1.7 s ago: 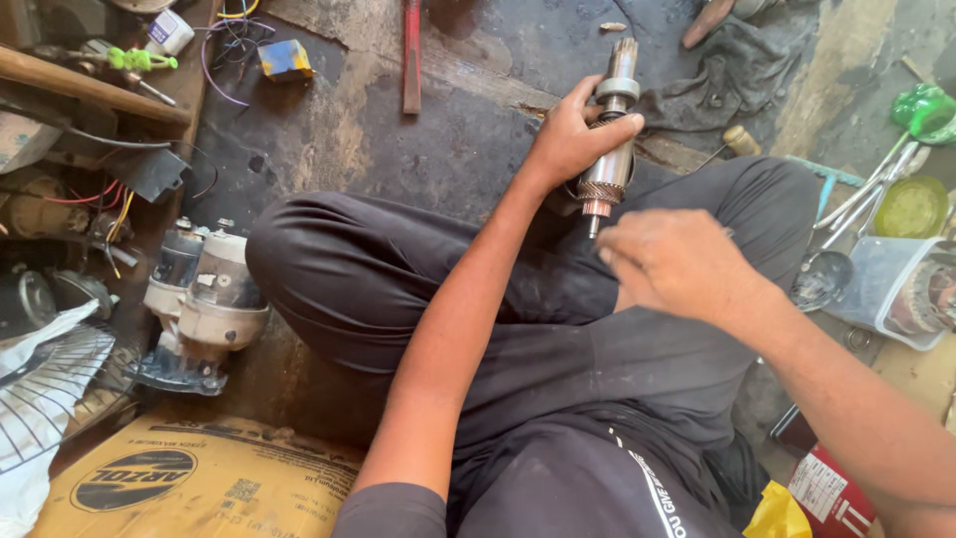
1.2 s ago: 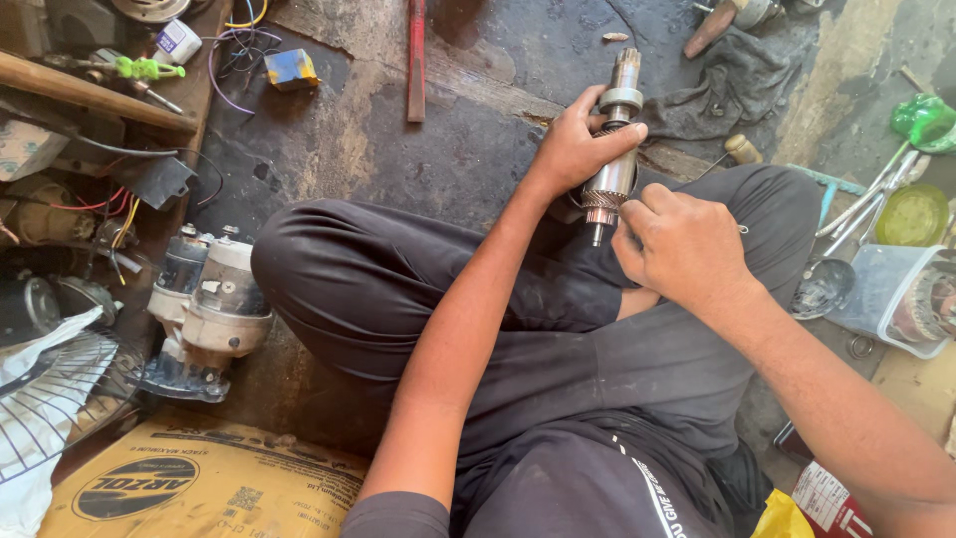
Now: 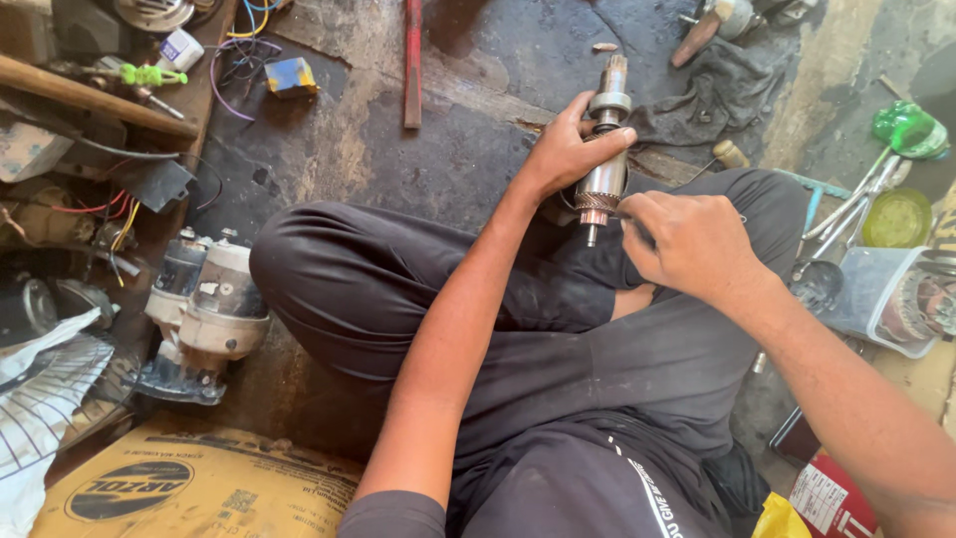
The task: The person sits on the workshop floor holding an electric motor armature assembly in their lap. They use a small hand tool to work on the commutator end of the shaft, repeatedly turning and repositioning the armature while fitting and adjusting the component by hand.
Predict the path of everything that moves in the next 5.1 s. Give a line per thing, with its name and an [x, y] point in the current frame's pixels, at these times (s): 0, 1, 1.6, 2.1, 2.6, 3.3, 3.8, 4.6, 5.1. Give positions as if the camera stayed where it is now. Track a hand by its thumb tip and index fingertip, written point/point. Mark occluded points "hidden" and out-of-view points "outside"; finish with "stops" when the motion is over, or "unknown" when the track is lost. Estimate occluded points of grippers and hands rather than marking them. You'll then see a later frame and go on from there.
metal motor armature: [605, 155] [604, 161] [604, 161] [602, 162] [598, 163] [595, 165] [594, 165] [570, 165] [566, 165]
thin metal blade tool: [630, 221] [608, 326] [627, 228] [626, 229] [630, 251] [623, 233] [621, 236] hidden hidden
left hand: [629, 136]/[609, 97] [629, 138]/[614, 102] [629, 139]/[617, 108] [628, 140]/[616, 106] [623, 143]/[611, 110] [615, 140]/[612, 113] [614, 141]/[610, 116] [586, 137]/[575, 112] [548, 155]/[544, 112]
right hand: [626, 231]/[629, 216] [601, 322]/[593, 311] [622, 233]/[620, 221] [618, 234]/[618, 223] [610, 266]/[607, 252] [612, 232]/[613, 220] [608, 236]/[608, 225] [615, 223]/[642, 175] [661, 82]/[671, 73]

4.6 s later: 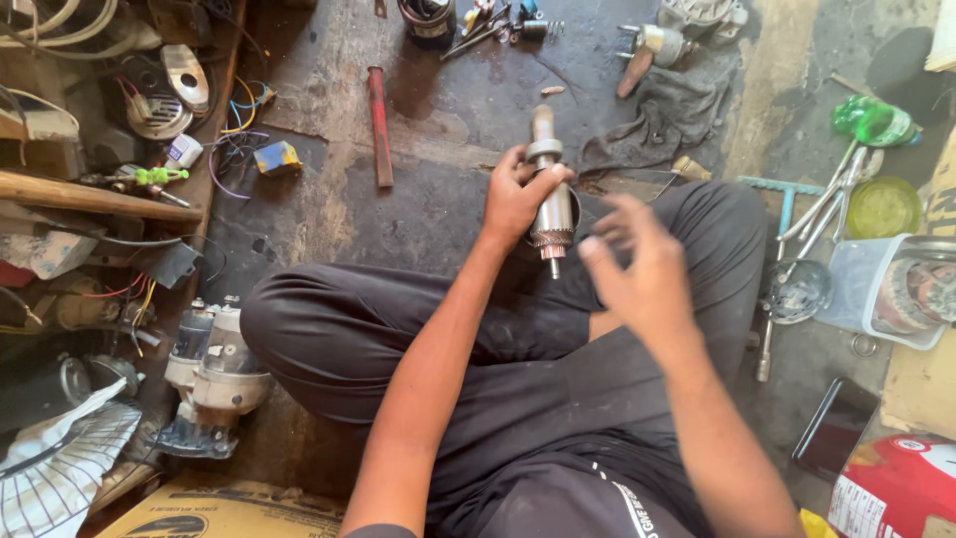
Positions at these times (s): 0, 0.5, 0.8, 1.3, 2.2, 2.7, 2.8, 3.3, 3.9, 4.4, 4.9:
small piece of sandpaper: [635, 72] [635, 72] [633, 71] [654, 225] [583, 249] stops
left hand: [558, 170]/[548, 148] [521, 192]/[512, 154] [515, 247]/[566, 192] [545, 254]/[565, 193] [559, 260]/[573, 178] [564, 257]/[581, 197] [569, 254]/[583, 199] [570, 255]/[580, 206] [552, 253]/[575, 202] [550, 257]/[572, 200] [546, 261]/[566, 200]
right hand: [583, 249]/[601, 201] [625, 110]/[634, 100] [611, 69]/[642, 64] [637, 228]/[642, 216] [592, 269]/[598, 252] [586, 267]/[595, 253] [586, 265]/[598, 252] [595, 256]/[608, 261] [586, 259]/[601, 266] [584, 264]/[593, 262] [585, 258]/[601, 264]

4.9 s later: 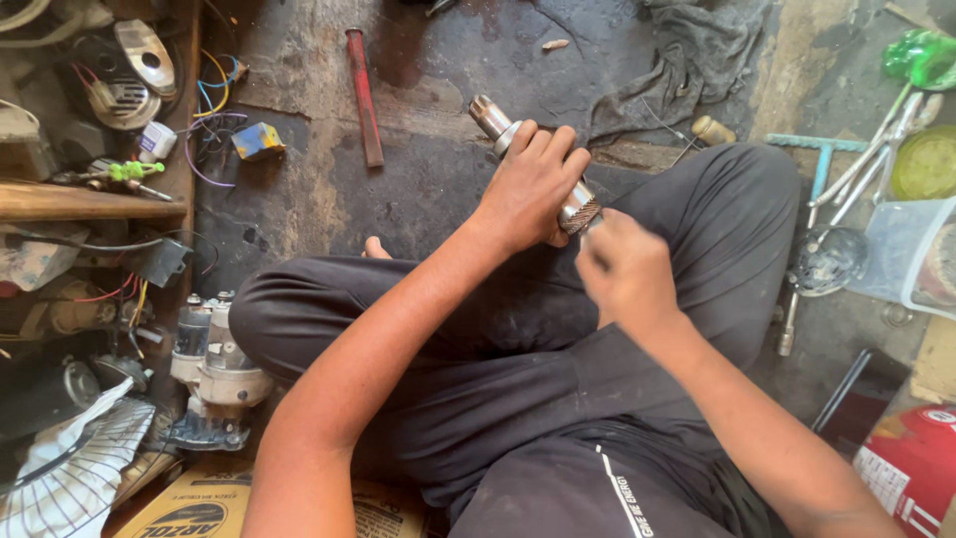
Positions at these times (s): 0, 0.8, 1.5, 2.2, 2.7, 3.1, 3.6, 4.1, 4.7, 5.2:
left hand: [553, 233]/[574, 168] [539, 234]/[574, 172] [548, 228]/[580, 163] [544, 236]/[586, 198] stops
right hand: [595, 232]/[611, 238] [595, 216]/[606, 224] [601, 216]/[618, 221] [594, 230]/[604, 230] [597, 216]/[612, 219] [591, 220]/[606, 223] [588, 228]/[603, 228] [582, 227]/[594, 232] [593, 216]/[593, 223] [592, 223]/[595, 224]

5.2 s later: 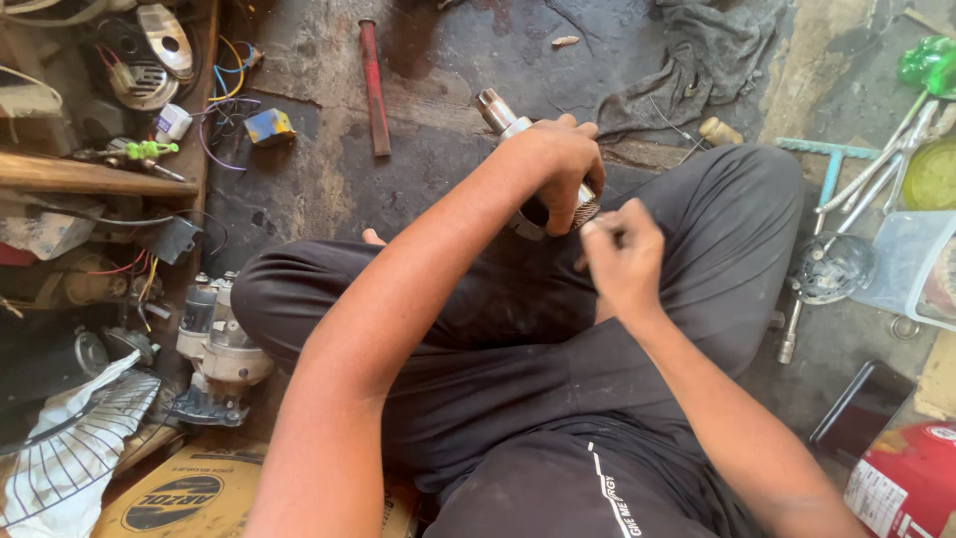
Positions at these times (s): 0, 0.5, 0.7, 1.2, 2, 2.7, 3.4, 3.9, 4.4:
right hand: [596, 222]/[599, 223] [615, 216]/[601, 218] [615, 222]/[613, 218] [593, 238]/[607, 242] [614, 213]/[630, 221] [596, 229]/[617, 215] [592, 237]/[604, 237] [607, 221]/[614, 222] [608, 211]/[620, 216]

